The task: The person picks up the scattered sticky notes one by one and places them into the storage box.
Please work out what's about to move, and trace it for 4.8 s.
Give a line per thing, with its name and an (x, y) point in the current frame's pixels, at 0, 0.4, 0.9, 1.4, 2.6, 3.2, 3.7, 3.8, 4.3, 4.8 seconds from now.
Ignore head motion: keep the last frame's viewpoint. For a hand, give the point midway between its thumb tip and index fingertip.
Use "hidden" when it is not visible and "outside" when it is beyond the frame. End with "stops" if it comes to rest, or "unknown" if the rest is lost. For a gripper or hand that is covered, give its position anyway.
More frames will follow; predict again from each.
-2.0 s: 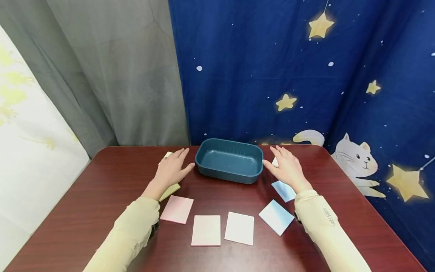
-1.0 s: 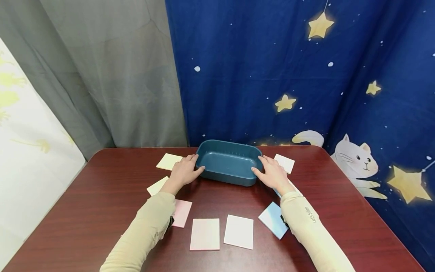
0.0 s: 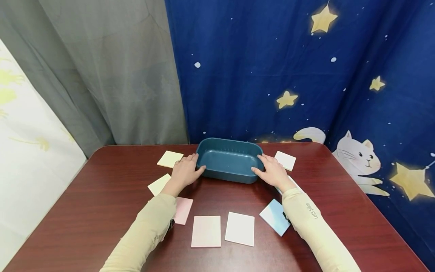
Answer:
dark teal storage box: (230, 160) (229, 162) (228, 164) (228, 168) hidden (230, 173) stops
left hand: (197, 160) (196, 163) (196, 169) (195, 175) unknown

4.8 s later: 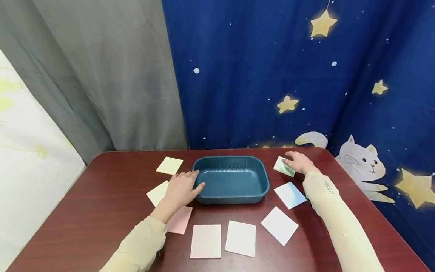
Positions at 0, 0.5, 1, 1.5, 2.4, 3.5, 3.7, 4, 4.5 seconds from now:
green sticky note pad: (285, 167) (284, 166) (284, 166) (284, 167) (283, 165) (280, 156) (277, 154) (273, 151) (265, 150)
right hand: (281, 157) (282, 160) (282, 163) (280, 163) (280, 159) (277, 148) (274, 145) (271, 143) (261, 142)

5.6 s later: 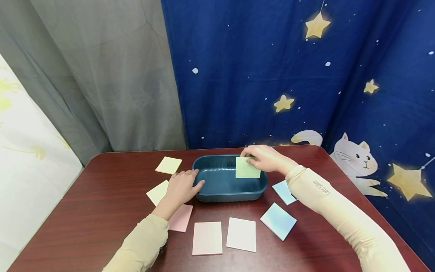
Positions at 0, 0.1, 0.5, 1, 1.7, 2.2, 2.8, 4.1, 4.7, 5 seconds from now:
green sticky note pad: (248, 167) (247, 169) (244, 176) (245, 181) stops
right hand: (240, 159) (239, 161) (236, 168) (237, 172) (236, 172) (237, 173) (235, 174) (237, 168) (253, 163) (260, 165)

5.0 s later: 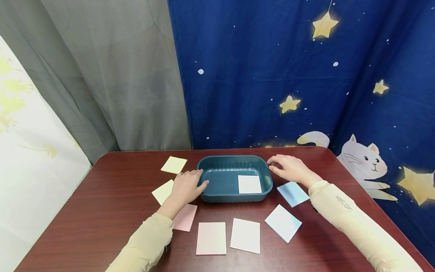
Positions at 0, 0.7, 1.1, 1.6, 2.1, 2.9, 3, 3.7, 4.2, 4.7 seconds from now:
right hand: (265, 166) (279, 179) (283, 182) (286, 186) (287, 189) (289, 192) (290, 193) stops

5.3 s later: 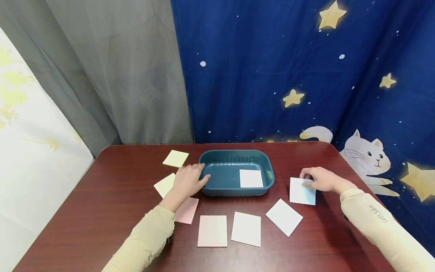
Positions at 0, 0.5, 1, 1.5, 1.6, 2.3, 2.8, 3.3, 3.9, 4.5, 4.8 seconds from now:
blue sticky note pad: (302, 191) (302, 180) (301, 166) (292, 157) (289, 156) (273, 154) (262, 159) (256, 170) (256, 177) stops
right hand: (299, 183) (302, 176) (302, 162) (292, 152) (289, 151) (273, 149) (261, 154) (254, 165) (253, 172) (249, 171) (248, 171)

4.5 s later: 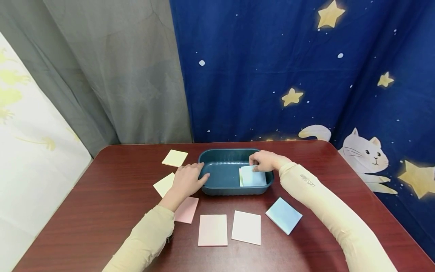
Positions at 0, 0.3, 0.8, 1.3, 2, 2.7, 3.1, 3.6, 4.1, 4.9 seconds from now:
right hand: (249, 170) (248, 170) (246, 171) (247, 171) (246, 171) (247, 167) (251, 165) (257, 165) (265, 164) (272, 174)

